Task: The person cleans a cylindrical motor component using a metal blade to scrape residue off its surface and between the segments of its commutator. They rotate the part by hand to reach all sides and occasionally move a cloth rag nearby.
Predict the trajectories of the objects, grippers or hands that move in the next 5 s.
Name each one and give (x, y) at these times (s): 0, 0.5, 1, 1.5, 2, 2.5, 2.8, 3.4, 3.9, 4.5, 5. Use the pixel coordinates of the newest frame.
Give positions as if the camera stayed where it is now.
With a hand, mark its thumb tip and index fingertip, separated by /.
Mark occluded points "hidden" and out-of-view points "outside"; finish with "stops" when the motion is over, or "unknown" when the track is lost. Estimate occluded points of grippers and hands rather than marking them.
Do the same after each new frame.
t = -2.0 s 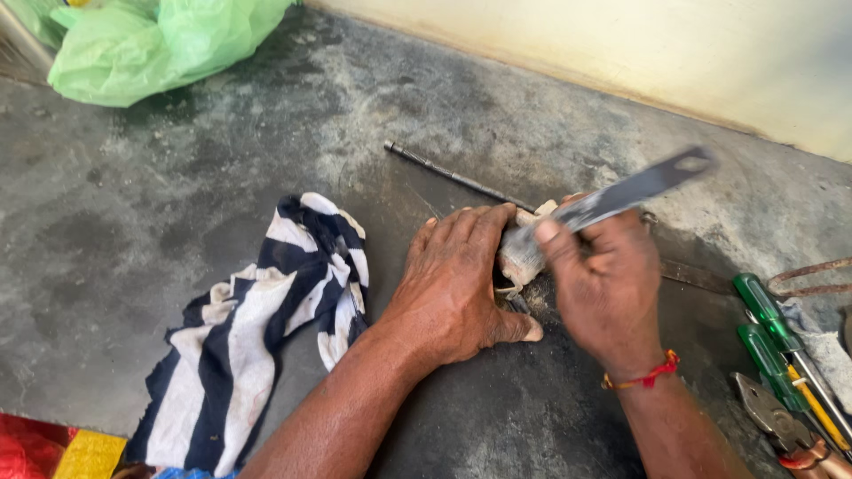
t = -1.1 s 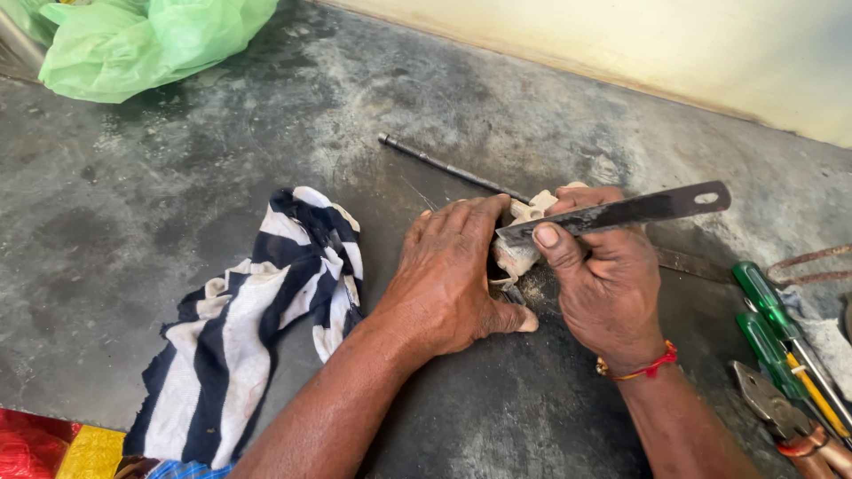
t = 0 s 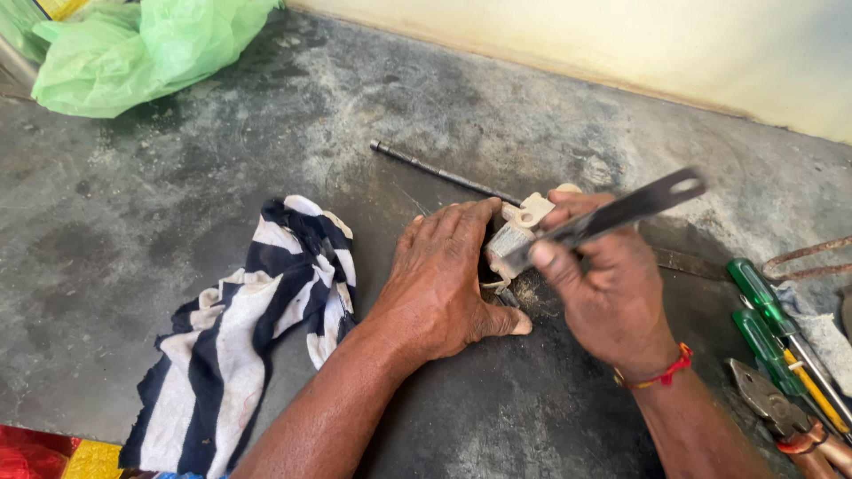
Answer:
flat metal scraper blade: (610, 218) (672, 218) (610, 278) (652, 247) (649, 233) (665, 279) (628, 325) (605, 369) (596, 352) (588, 364) (584, 390)
left hand: (525, 338)/(496, 193) (520, 338)/(494, 196) (531, 338)/(497, 197) (528, 339)/(497, 200) (535, 340)/(497, 199) (526, 330)/(497, 210) (539, 335)/(506, 204) (542, 328)/(505, 210) (548, 326)/(505, 213) (538, 326)/(507, 214) (531, 321)/(502, 211)
right hand: (528, 248)/(536, 251) (576, 240)/(581, 229) (539, 265)/(557, 261) (553, 250)/(574, 252) (563, 248)/(581, 248) (612, 259)/(627, 245) (574, 292)/(579, 272) (559, 313)/(558, 298) (550, 309)/(553, 297) (536, 306)/(544, 289) (531, 313)/(530, 289)

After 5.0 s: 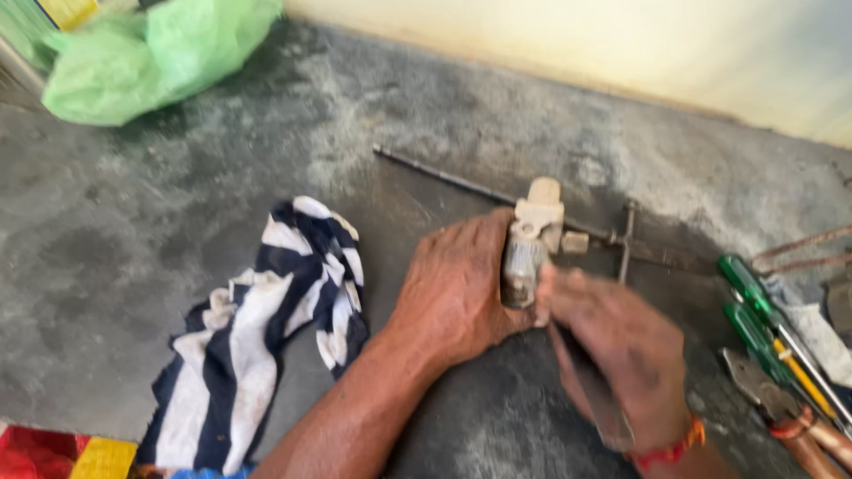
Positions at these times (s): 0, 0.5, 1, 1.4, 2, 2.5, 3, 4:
flat metal scraper blade: (586, 373) (572, 355) (610, 292) (632, 306) (635, 310) (646, 285) (632, 270) (637, 264)
left hand: (531, 311)/(501, 206) (528, 301)/(501, 201) (546, 321)/(491, 214) (497, 293)/(490, 220) (520, 309)/(482, 245) (532, 315)/(500, 177) (537, 308)/(506, 179) (535, 301)/(510, 167)
right hand: (533, 301)/(532, 278) (540, 297)/(539, 272) (559, 270)/(568, 255) (572, 271)/(582, 258) (566, 265)/(579, 255) (587, 259)/(601, 242) (583, 249)/(587, 232) (600, 237)/(582, 222)

